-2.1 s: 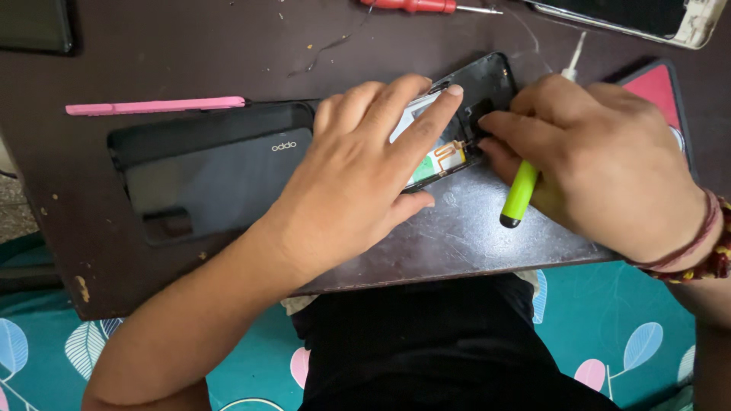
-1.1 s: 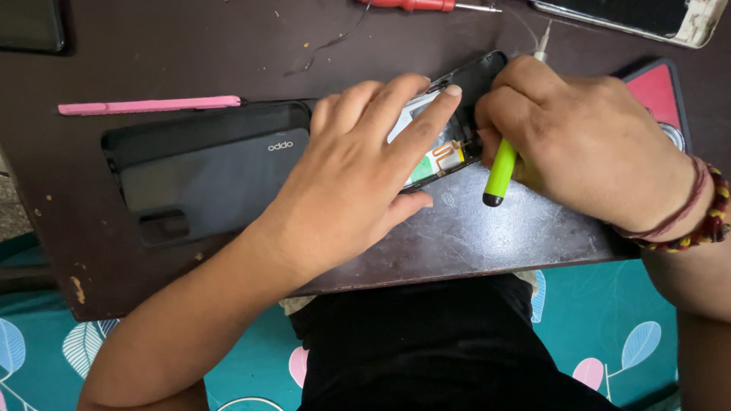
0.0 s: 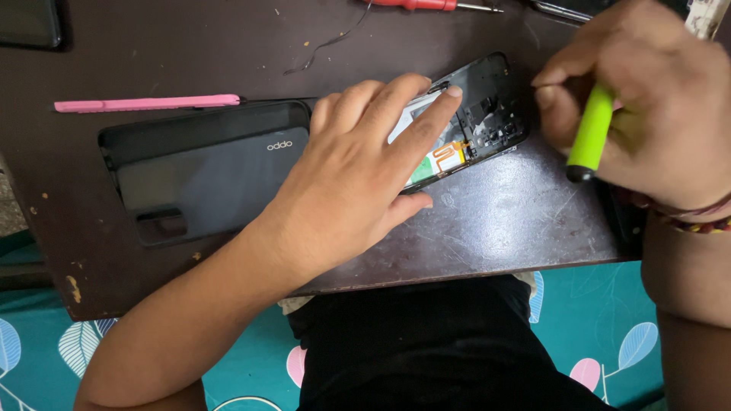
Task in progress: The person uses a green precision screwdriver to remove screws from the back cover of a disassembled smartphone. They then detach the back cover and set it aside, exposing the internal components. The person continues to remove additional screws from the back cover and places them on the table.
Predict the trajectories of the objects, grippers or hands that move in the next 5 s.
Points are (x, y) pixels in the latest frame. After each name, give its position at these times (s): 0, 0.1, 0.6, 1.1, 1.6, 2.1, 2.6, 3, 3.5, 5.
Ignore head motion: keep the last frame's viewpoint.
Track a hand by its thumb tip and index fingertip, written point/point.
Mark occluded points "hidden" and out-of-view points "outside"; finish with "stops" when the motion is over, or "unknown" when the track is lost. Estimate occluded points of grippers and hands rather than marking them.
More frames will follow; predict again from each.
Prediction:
green precision screwdriver: (601, 100) (564, 116) (575, 109) (649, 161) (581, 185) (572, 187) (557, 187) (588, 182) (579, 187) (576, 188)
right hand: (533, 103)/(543, 85) (517, 126)/(519, 94) (529, 90)/(541, 85) (574, 155)/(593, 144) (519, 184)/(537, 172) (514, 189)/(523, 178) (508, 178)/(513, 170) (518, 170)/(534, 163) (509, 174)/(528, 172) (513, 174)/(528, 172)

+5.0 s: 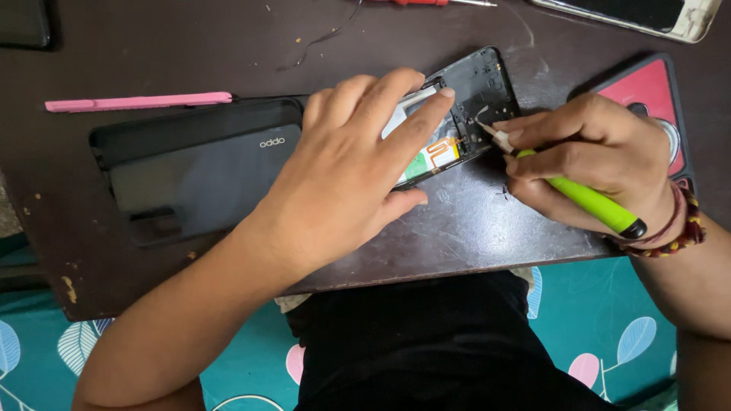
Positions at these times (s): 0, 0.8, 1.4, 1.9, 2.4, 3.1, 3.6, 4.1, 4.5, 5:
green precision screwdriver: (565, 184) (571, 180) (567, 181) (572, 178) (568, 179) (581, 161) (596, 135) (595, 138) (594, 128) (602, 115)
right hand: (504, 171)/(518, 168) (506, 168)/(523, 167) (502, 169)/(520, 167) (504, 173)/(524, 166) (505, 174)/(518, 166) (513, 152)/(531, 140) (530, 127)/(554, 113) (528, 128)/(547, 117) (530, 121)/(551, 116) (537, 116)/(552, 107)

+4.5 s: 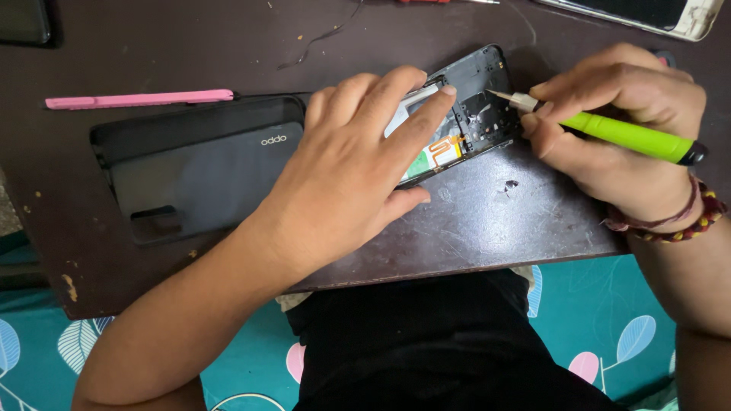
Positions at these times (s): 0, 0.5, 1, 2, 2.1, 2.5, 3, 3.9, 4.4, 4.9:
green precision screwdriver: (594, 126) (602, 113) (629, 101) (678, 115) (661, 128) (655, 102) (591, 127) (652, 140) (537, 139) (537, 124)
black inner phone frame with camera window: (436, 114) (435, 115) (437, 114) (457, 159) (453, 165) (445, 145) (433, 137) (424, 133) stops
phone body with exposed battery: (415, 151) (415, 151) (415, 151) (415, 151) (415, 151) (415, 151) (415, 151) (415, 151) (415, 151) (405, 137)
dark Oppo back panel: (207, 182) (207, 182) (207, 182) (207, 182) (207, 182) (207, 182) (207, 182) (207, 182) (158, 184) (273, 131)
black phone case: (187, 126) (187, 126) (187, 126) (187, 126) (187, 126) (187, 126) (187, 126) (187, 126) (135, 136) (107, 141)
pink utility knife: (139, 99) (139, 99) (139, 99) (139, 99) (139, 99) (139, 99) (139, 99) (139, 99) (139, 99) (112, 95)
thin gray-black adhesive sheet: hidden hidden hidden (497, 147) (495, 151) (483, 146) (474, 139) (460, 135) (452, 134) (455, 132)
left hand: (418, 203)/(447, 98) (419, 203)/(445, 97) (421, 201)/(446, 94) (418, 141)/(475, 134) (420, 140)/(477, 134) (409, 152)/(402, 54) (440, 216)/(460, 100) (412, 209)/(433, 83) (310, 212)/(327, 68) (288, 165)/(283, 26)
right hand: (530, 119)/(551, 114) (537, 114)/(552, 105) (567, 96)/(591, 85) (622, 85)/(630, 52) (591, 96)/(609, 61) (558, 95)/(575, 59) (531, 98)/(542, 84) (592, 106)/(620, 96) (483, 186)/(508, 120) (476, 169)/(515, 105)

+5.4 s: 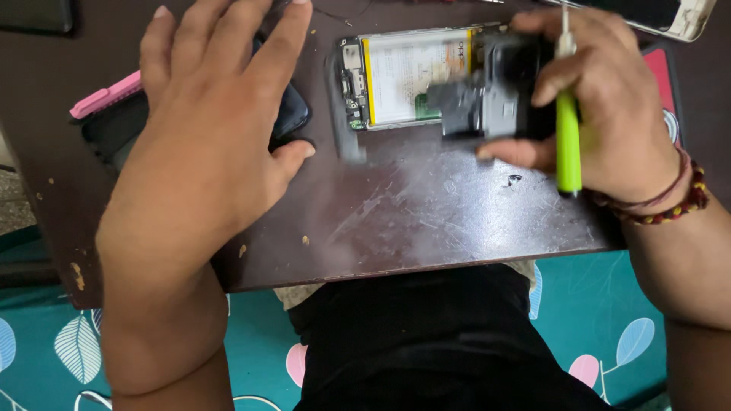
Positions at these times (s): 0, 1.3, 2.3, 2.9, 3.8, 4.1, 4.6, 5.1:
green precision screwdriver: (568, 112) (539, 267) (556, 255) (560, 254) (563, 248) (569, 243) (552, 255) (561, 254)
black inner phone frame with camera window: (440, 100) (437, 176) (432, 171) (434, 172) (435, 172) stops
phone body with exposed battery: (428, 78) (444, 72) stops
dark Oppo back panel: (286, 114) (238, 140) stops
black phone case: (117, 128) (188, 120) stops
pink utility knife: (128, 86) (183, 91) stops
thin gray-black adhesive sheet: (480, 110) (458, 186) stops
left hand: (302, 147)/(301, 5) (432, 220)/(455, 151) (429, 221)/(454, 150) (431, 223)/(457, 151) (432, 215)/(460, 153) (432, 215)/(461, 152) (432, 213)/(464, 154) (434, 213)/(467, 150)
right hand: (481, 160)/(541, 98) (484, 246)/(506, 242) (501, 230)/(524, 229) (501, 229)/(523, 228) (507, 230)/(528, 226) (509, 225)/(531, 225) (499, 235)/(517, 232) (511, 227)/(530, 229)

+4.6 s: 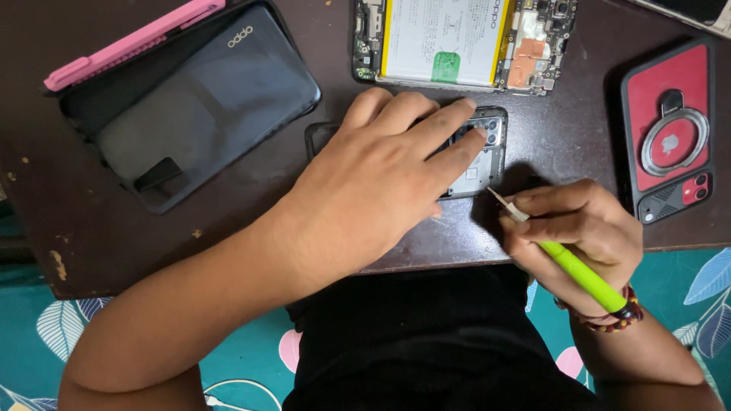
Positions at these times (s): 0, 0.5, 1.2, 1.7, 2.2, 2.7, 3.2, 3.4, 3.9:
green precision screwdriver: (562, 256) (572, 256) (539, 248) (527, 265) (530, 240) (549, 227) (537, 224) (540, 218) (547, 208)
left hand: (434, 204)/(476, 139) (436, 204)/(479, 134) (434, 215)/(477, 134) (435, 217)/(476, 129) (436, 218)/(482, 127) (434, 218)/(484, 123) (433, 217)/(483, 121) (433, 216)/(483, 120) (433, 213)/(490, 115)
right hand: (504, 230)/(525, 229) (518, 223)/(540, 226) (530, 208)/(492, 188) (529, 196)/(525, 201) (522, 196)/(488, 170) (511, 209)/(491, 178) (510, 212)/(488, 184) (499, 208)/(495, 177) (493, 188)/(489, 155)

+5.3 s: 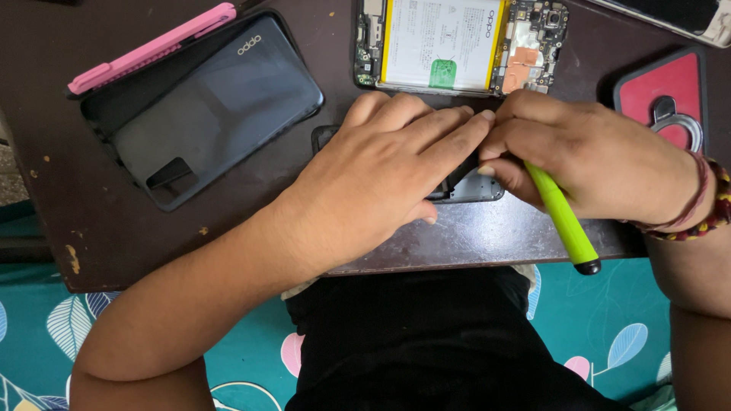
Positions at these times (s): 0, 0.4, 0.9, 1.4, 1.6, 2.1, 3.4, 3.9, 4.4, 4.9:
green precision screwdriver: (549, 192) (553, 188) (559, 186) (569, 179) (571, 178) (589, 172) (612, 153) (599, 154) (592, 156) (590, 156)
black inner phone frame with camera window: (445, 174) (446, 173) (446, 174) (446, 170) (445, 169) (445, 168) (411, 164) stops
thin gray-black adhesive sheet: (464, 171) (465, 170) (469, 166) (476, 153) (476, 152) (489, 146) (470, 84) (423, 25) (429, 25) (429, 24)
left hand: (432, 215)/(487, 116) (432, 216)/(487, 116) (431, 216)/(487, 115) (433, 217)/(487, 113) (433, 217)/(488, 111) (432, 220)/(490, 110) (411, 92)/(437, 69) (379, 61)/(405, 50) (371, 69)/(409, 45) (390, 112)/(434, 31)
right hand: (490, 177)/(488, 147) (491, 176)/(491, 146) (494, 171)/(493, 149) (500, 168)/(499, 143) (501, 164)/(501, 142) (509, 150)/(515, 136) (522, 122)/(541, 95) (512, 119)/(529, 96) (507, 120)/(523, 98) (505, 122)/(521, 98)

